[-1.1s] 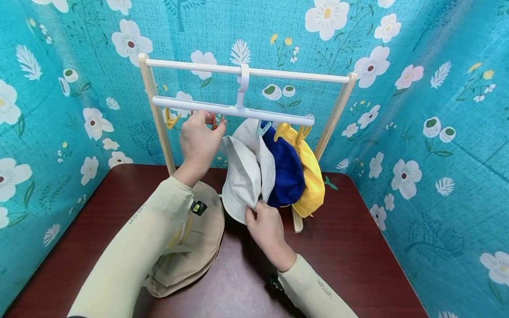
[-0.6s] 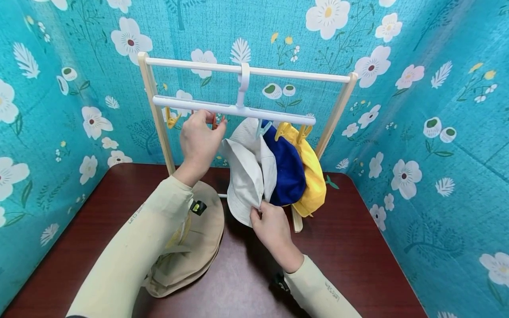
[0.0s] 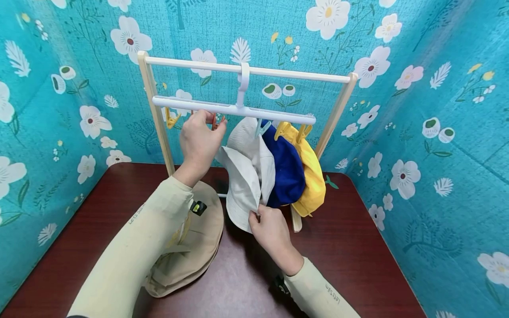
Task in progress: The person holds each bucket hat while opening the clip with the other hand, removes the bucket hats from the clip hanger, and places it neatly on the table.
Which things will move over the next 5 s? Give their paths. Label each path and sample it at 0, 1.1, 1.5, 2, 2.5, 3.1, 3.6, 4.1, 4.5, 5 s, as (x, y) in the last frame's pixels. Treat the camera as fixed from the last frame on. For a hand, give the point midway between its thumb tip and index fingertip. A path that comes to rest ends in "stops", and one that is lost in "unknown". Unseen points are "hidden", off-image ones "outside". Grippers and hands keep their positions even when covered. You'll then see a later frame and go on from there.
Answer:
pale cream bucket hat: (242, 188) (239, 191) (237, 192) (236, 194) (235, 196) (235, 197) (234, 197) (232, 198) (226, 200) (218, 198)
left hand: (225, 120) (222, 120) (218, 119) (211, 130) (200, 149) (199, 171) (204, 181) (199, 181) (193, 177) (189, 176)
right hand: (261, 218) (258, 220) (256, 221) (255, 223) (255, 224) (255, 224) (254, 224) (249, 225) (242, 228) (234, 230)

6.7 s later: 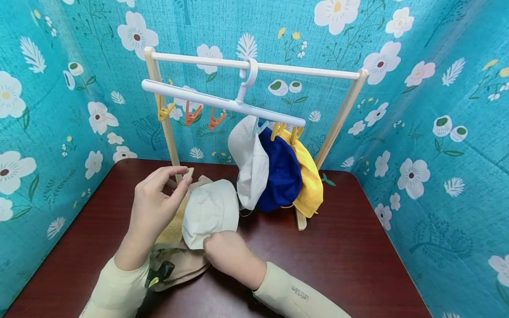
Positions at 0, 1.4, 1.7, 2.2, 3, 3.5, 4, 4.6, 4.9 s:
pale cream bucket hat: (211, 213) (208, 216) (209, 219) (211, 220) (217, 224) stops
left hand: (193, 174) (194, 176) (196, 177) (199, 178) (200, 178) (201, 180) (211, 184) (233, 167) (244, 153)
right hand: (216, 250) (218, 264) (221, 267) (225, 270) (231, 263) (250, 245) (262, 224) (263, 214) (263, 213)

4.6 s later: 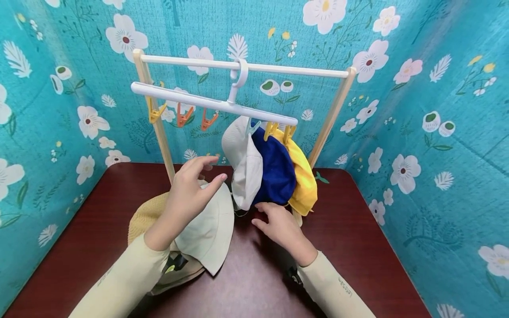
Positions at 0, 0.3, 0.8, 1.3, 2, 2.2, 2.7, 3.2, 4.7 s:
light grey bucket hat: (244, 163) (244, 163) (244, 163) (244, 163) (244, 163) (244, 163) (244, 163) (244, 163) (258, 184)
left hand: (226, 168) (236, 153) (251, 134) (257, 128) stops

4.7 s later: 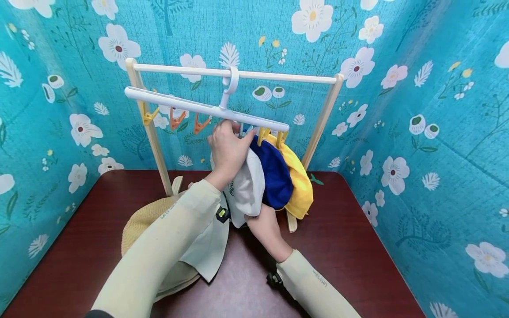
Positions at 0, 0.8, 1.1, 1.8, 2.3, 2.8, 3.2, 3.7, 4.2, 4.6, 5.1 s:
right hand: (254, 214) (247, 213) (250, 213) (248, 211) (250, 214) (253, 220) (254, 223) (255, 226) (258, 228) (265, 231) (267, 231)

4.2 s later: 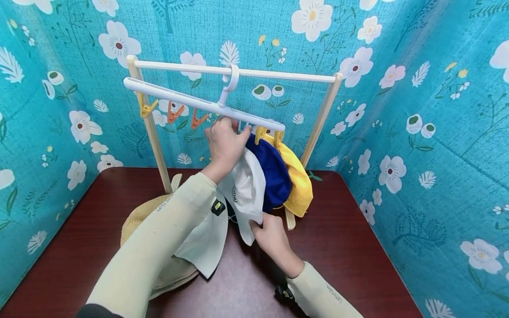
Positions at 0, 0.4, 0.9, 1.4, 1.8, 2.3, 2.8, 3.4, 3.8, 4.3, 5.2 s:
light grey bucket hat: (246, 192) (247, 193) (244, 192) (239, 195) (236, 196) (229, 201) (226, 211) (223, 219) (224, 220) (224, 221) (223, 225)
left hand: (248, 127) (249, 128) (250, 127) (250, 128) (251, 129) (252, 130) (251, 129) (251, 131) (251, 130) (251, 131) (248, 137)
right hand: (257, 226) (264, 228) (266, 228) (261, 229) (255, 227) (247, 223) (235, 227) (232, 246) (231, 250) (234, 250) (242, 246)

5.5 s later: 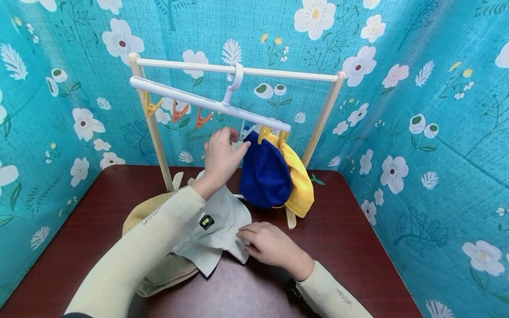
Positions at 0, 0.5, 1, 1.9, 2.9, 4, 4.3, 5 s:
left hand: (249, 139) (250, 146) (258, 155) (270, 148) (272, 136) (273, 131) stops
right hand: (245, 242) (249, 237) (256, 229) (262, 226) (278, 221) (283, 221) (284, 220) (278, 209)

